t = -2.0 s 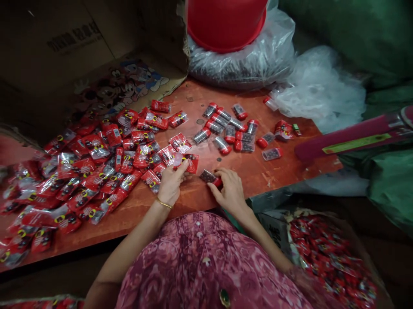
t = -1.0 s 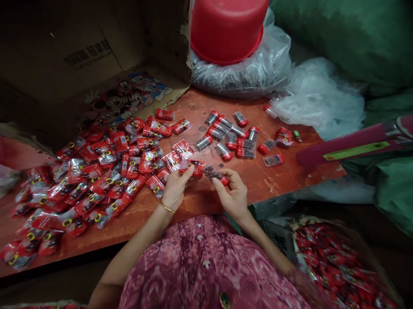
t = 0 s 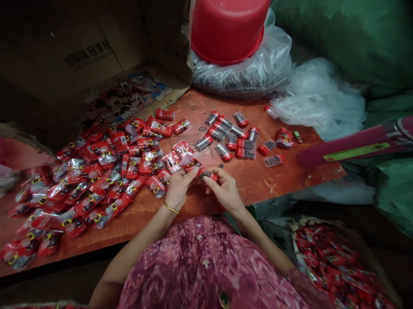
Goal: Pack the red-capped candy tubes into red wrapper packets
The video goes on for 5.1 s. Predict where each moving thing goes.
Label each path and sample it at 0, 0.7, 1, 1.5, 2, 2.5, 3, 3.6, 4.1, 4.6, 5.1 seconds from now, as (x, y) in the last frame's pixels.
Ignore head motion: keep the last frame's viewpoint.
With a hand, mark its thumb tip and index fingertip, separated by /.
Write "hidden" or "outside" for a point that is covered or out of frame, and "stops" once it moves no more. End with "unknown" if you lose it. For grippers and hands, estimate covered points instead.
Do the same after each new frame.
red-capped candy tube: (208, 175) (195, 168) (192, 168) (125, 152) hidden hidden hidden hidden hidden hidden hidden
red wrapper packet: (193, 167) (189, 163) (188, 166) (123, 151) hidden hidden hidden hidden hidden hidden hidden
red-capped candy tube: (205, 142) (205, 142) (205, 142) (205, 142) (202, 149) (208, 160) (211, 160) (218, 155) (218, 155) (214, 158) (214, 158)
red wrapper packet: (183, 149) (183, 149) (183, 149) (183, 149) (183, 149) (185, 150) (186, 150) (189, 155) (186, 163) (187, 164) (186, 168)
left hand: (201, 167)/(198, 171) (201, 168)/(202, 170) (195, 168)/(198, 173) (139, 156)/(133, 164) (156, 151)/(154, 148) (187, 150)/(186, 151) (184, 146)/(185, 149) (190, 156)/(190, 159) (193, 162)/(187, 166) (189, 160)/(186, 169) (190, 163)/(186, 170)
right hand: (204, 177)/(205, 174) (197, 175)/(199, 167) (196, 174)/(199, 172) (190, 172)/(187, 169) (200, 152)/(199, 144) (204, 167)/(205, 157) (209, 164)/(208, 158) (195, 152)/(193, 163) (197, 161)/(196, 173) (209, 161)/(219, 159) (216, 164)/(215, 159)

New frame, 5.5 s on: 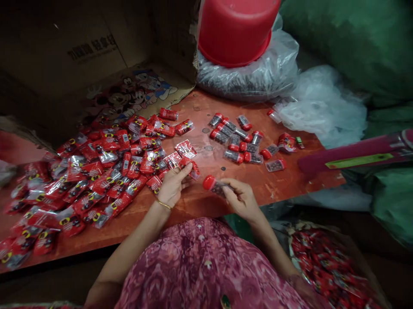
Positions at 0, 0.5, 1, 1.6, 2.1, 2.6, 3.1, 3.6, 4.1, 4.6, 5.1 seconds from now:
red-capped candy tube: (215, 185) (213, 184) (210, 186) (210, 189) (212, 184) (213, 187) (213, 188) (213, 186) (205, 180) (196, 168) (171, 160)
red wrapper packet: (190, 168) (193, 171) (197, 169) (192, 171) (194, 172) (195, 175) (195, 176) (196, 176) (192, 170) (191, 164) (169, 159)
left hand: (196, 163)/(193, 169) (198, 167)/(194, 173) (200, 171)/(195, 176) (197, 167)/(192, 172) (198, 170)/(192, 177) (198, 170)/(193, 175) (198, 172)/(195, 177) (198, 172)/(196, 175) (204, 176)/(198, 175) (205, 171)/(202, 171) (185, 165)/(186, 169)
right hand: (224, 187)/(217, 187) (220, 185)/(214, 187) (218, 188)/(211, 188) (219, 189)/(212, 190) (219, 184)/(213, 187) (219, 185)/(212, 190) (217, 185)/(212, 189) (216, 183)/(211, 187) (211, 180)/(203, 181) (205, 175)/(201, 174) (181, 167)/(186, 169)

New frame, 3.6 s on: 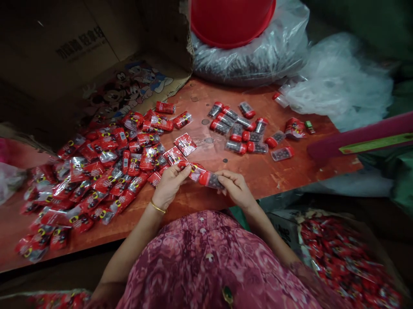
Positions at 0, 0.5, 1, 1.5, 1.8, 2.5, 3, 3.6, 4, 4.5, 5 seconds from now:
red-capped candy tube: (211, 180) (204, 175) (194, 163) (170, 157) (103, 143) hidden hidden hidden hidden hidden hidden
red wrapper packet: (194, 171) (190, 165) (188, 159) (165, 155) (99, 141) hidden hidden hidden hidden hidden hidden
red-capped candy tube: (236, 148) (236, 148) (236, 148) (236, 148) (232, 149) (220, 155) (225, 153) (229, 149) (226, 150) (227, 157) (220, 172)
red wrapper packet: (185, 144) (185, 144) (185, 144) (185, 144) (185, 144) (186, 144) (188, 141) (192, 149) (197, 152) (198, 154) (201, 160)
left hand: (195, 167)/(194, 170) (202, 170)/(197, 170) (202, 165)/(200, 165) (181, 161)/(183, 165) (122, 146)/(118, 153) (188, 145)/(186, 142) (187, 141)/(187, 139) (198, 153)/(193, 160) (199, 151)/(192, 157) (200, 152)/(196, 159) (204, 158)/(201, 162)
right hand: (216, 177)/(210, 181) (210, 174)/(203, 175) (204, 169)/(200, 169) (178, 163)/(184, 165) (205, 143)/(207, 141) (218, 157)/(217, 151) (212, 155)/(208, 149) (199, 154)/(195, 161) (218, 150)/(225, 145) (228, 162)/(229, 157) (225, 173)/(222, 175)

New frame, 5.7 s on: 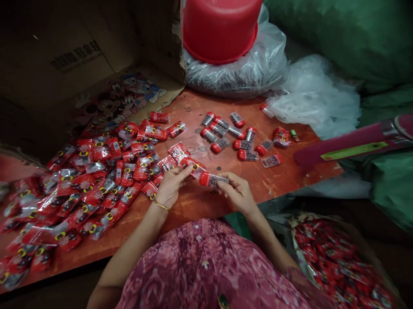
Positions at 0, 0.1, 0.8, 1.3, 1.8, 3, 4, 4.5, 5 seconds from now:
red-capped candy tube: (212, 180) (211, 181) (208, 177) (200, 175) (197, 172) (195, 167) (207, 161) (187, 164) (98, 167)
red wrapper packet: (194, 167) (195, 168) (190, 164) (187, 159) (185, 159) (191, 159) (204, 155) (186, 160) (101, 162)
left hand: (195, 166)/(194, 170) (197, 167)/(195, 171) (202, 170)/(199, 172) (194, 162)/(199, 171) (194, 164)/(201, 168) (205, 167)/(205, 174) (210, 160)/(206, 169) (192, 166)/(194, 176) (104, 167)/(101, 176)
right hand: (218, 182)/(216, 184) (217, 182)/(214, 184) (212, 180)/(208, 179) (201, 180)/(200, 178) (200, 179)/(198, 175) (199, 175)/(196, 176) (210, 170)/(208, 173) (192, 172)/(197, 169) (210, 146)/(214, 139)

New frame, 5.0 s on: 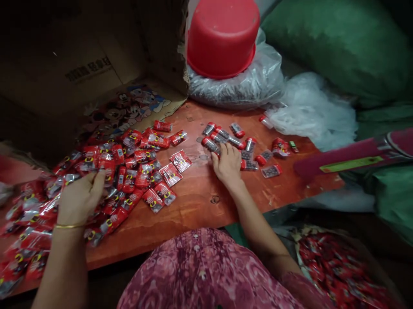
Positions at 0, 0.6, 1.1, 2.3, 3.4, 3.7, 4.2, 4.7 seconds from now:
red-capped candy tube: (217, 163) (216, 170) (221, 167) (219, 168) (212, 190) (207, 187) (200, 182) (185, 181)
red wrapper packet: (181, 160) (182, 161) (188, 161) (190, 171) (194, 178) (192, 175) (188, 173) (178, 177)
left hand: (107, 174)/(104, 182) (186, 162)/(185, 159) (189, 164)/(190, 159) (193, 169)/(189, 174) (196, 174)/(192, 181) (202, 180)/(198, 181) (200, 179)/(199, 182) (188, 180)/(194, 187)
right hand: (211, 156)/(214, 149) (213, 170)/(218, 163) (198, 167)/(196, 166) (224, 171)/(216, 160) (214, 192)/(210, 190) (211, 188)/(205, 187) (199, 184)/(198, 185) (191, 187)/(193, 188)

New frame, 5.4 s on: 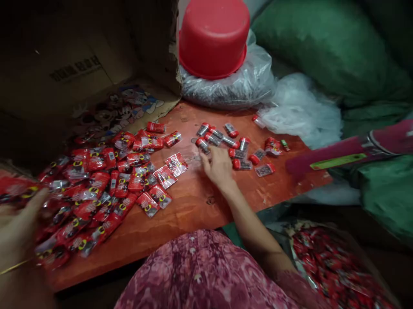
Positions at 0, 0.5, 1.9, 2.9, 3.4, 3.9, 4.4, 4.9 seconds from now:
red-capped candy tube: (204, 146) (201, 168) hidden (207, 181) (197, 183) (192, 180) (183, 175) hidden
red wrapper packet: (176, 164) (176, 164) (182, 169) (176, 170) (178, 172) (175, 173) (172, 171) hidden
right hand: (199, 153)/(203, 148) (200, 173)/(202, 162) (190, 168)/(193, 181) (204, 183)/(205, 181) (197, 185)/(199, 185) (190, 182)/(192, 184) (183, 183)/(185, 183) (192, 141)/(196, 137)

